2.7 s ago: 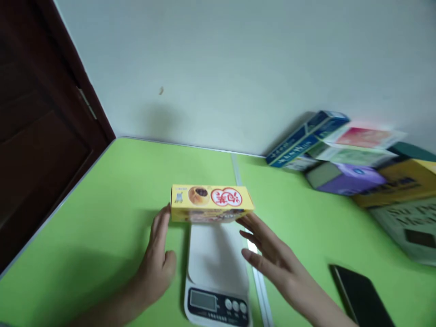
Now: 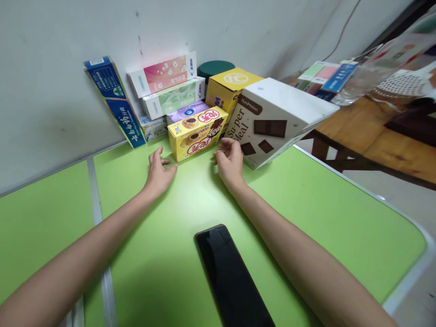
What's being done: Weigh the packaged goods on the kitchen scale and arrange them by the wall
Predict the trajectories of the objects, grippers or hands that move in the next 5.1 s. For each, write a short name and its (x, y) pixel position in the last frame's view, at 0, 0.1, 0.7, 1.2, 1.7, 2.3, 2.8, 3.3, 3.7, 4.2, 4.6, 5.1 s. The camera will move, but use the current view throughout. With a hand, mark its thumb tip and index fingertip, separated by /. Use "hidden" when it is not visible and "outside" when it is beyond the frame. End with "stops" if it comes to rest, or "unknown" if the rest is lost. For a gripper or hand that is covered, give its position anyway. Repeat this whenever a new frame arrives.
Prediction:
yellow cream puff box: (197, 133) (197, 133) (184, 144) outside outside outside outside outside outside outside outside outside
left hand: (175, 164)/(165, 146) (179, 162)/(167, 143) (164, 172)/(158, 158) outside outside outside outside outside outside outside outside outside
right hand: (218, 153)/(220, 141) (217, 153)/(218, 142) (211, 155)/(213, 146) outside (99, 320)/(95, 302) (97, 313)/(103, 302) outside/(70, 319) outside outside outside outside outside

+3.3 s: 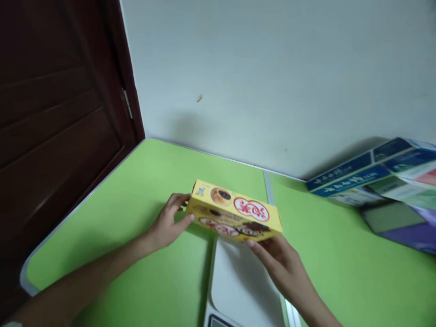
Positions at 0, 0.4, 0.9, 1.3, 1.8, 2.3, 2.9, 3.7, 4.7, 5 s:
yellow cream puff box: (233, 213) (177, 145) (168, 132) (167, 132) (164, 129) stops
purple tissue pack: (402, 225) (402, 225) (402, 225) (402, 225) (402, 225) (402, 225) (428, 224) (414, 244) (256, 274) (257, 269)
left hand: (191, 214)/(195, 199) (160, 149)/(157, 143) (157, 134)/(153, 130) (157, 139)/(151, 132) (210, 242)/(215, 234) outside (433, 241)/outside (427, 258)/outside (230, 302)/(222, 219) (224, 284)/(220, 215)
right hand: (247, 238)/(245, 226) (183, 153)/(186, 152) (174, 141)/(175, 140) (177, 143)/(177, 144) (213, 253)/(202, 247) outside outside outside (290, 321)/(292, 259) (286, 295)/(274, 251)

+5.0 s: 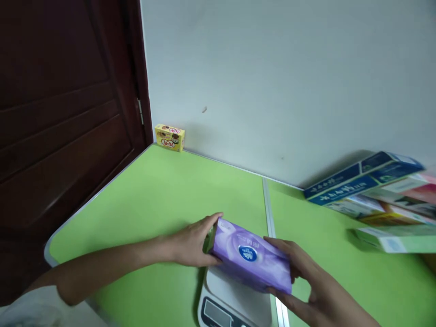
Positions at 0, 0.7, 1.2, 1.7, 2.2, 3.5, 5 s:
purple tissue pack: (249, 257) (165, 144) stops
light green toothpaste box: (399, 240) (399, 240) (399, 240) (399, 240) (399, 240) (261, 264) (212, 164)
left hand: (219, 265)/(219, 210) (169, 159)/(157, 142) (171, 154)/(159, 142) (209, 228)/(207, 225) (348, 297)/(352, 294) (220, 242)/(249, 239) (192, 174)/(188, 157)
right hand: (271, 276)/(263, 239) (174, 153)/(173, 139) (173, 152)/(172, 138) (210, 224)/(207, 232) (373, 299)/(367, 295) (320, 314)/(301, 281) (222, 171)/(226, 170)

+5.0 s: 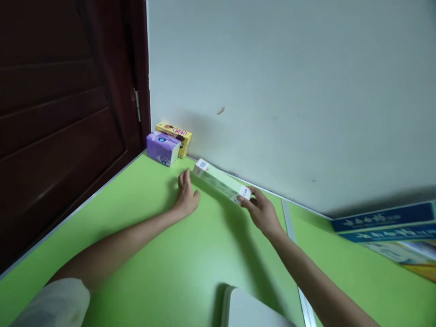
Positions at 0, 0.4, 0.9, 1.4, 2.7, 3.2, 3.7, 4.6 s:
light green toothpaste box: (222, 182) (211, 164) (209, 163) stops
left hand: (195, 193)/(192, 169) (197, 179)/(202, 162) (197, 178)/(202, 163) (199, 171)/(204, 160) outside outside outside outside/(215, 282)
right hand: (237, 195)/(240, 191) (226, 166)/(227, 166) (226, 168)/(229, 163) (221, 171)/(226, 166) outside outside outside outside

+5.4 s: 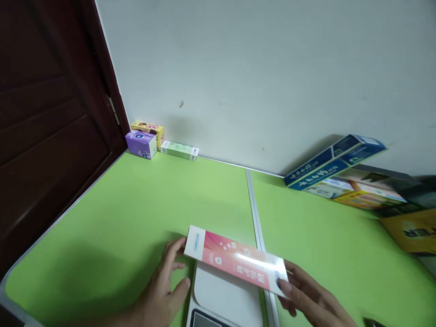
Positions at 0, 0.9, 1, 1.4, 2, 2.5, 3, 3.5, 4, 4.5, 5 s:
pink toothpaste box: (236, 260) (182, 144) stops
silver and black R&O toothpaste box: (375, 176) (375, 176) (375, 176) (375, 176) (375, 176) (375, 176) (390, 174) (359, 251) (231, 277) (226, 274) (211, 216)
left hand: (186, 276)/(185, 237) (182, 167)/(176, 146) (182, 167)/(175, 146) (192, 185)/(199, 178) outside (395, 221)/(360, 182) (375, 194)/(346, 163) (321, 271)/(288, 218) (191, 311)/(179, 246) (179, 282)/(177, 235) (180, 215)/(181, 194)

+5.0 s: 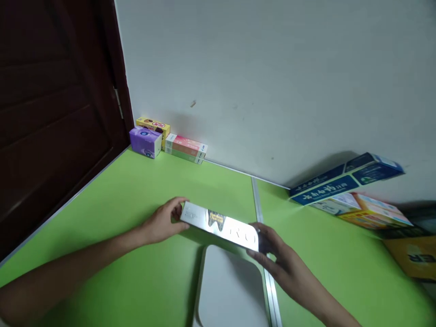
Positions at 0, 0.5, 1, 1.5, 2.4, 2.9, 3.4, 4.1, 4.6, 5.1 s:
silver and black R&O toothpaste box: (219, 227) (194, 138) (190, 138) (188, 134) stops
blue toothpaste box: (344, 179) (344, 179) (344, 179) (344, 179) (346, 175) (342, 188) (247, 288) (239, 286) (210, 193) (188, 162)
left hand: (186, 223)/(187, 200) (183, 165)/(190, 143) (182, 158)/(189, 138) (231, 248)/(227, 255) (384, 186)/(426, 160) (402, 205)/(422, 184) (262, 265)/(231, 248) (184, 263)/(185, 264) (174, 193)/(170, 175) (178, 175)/(174, 159)
right hand: (250, 246)/(247, 228) (204, 146)/(211, 140) (204, 146)/(209, 140) (235, 251)/(234, 256) (381, 269)/(369, 256) (381, 283)/(358, 263) outside/(307, 312) (309, 325)/outside (235, 205)/(237, 199) (205, 168)/(208, 163)

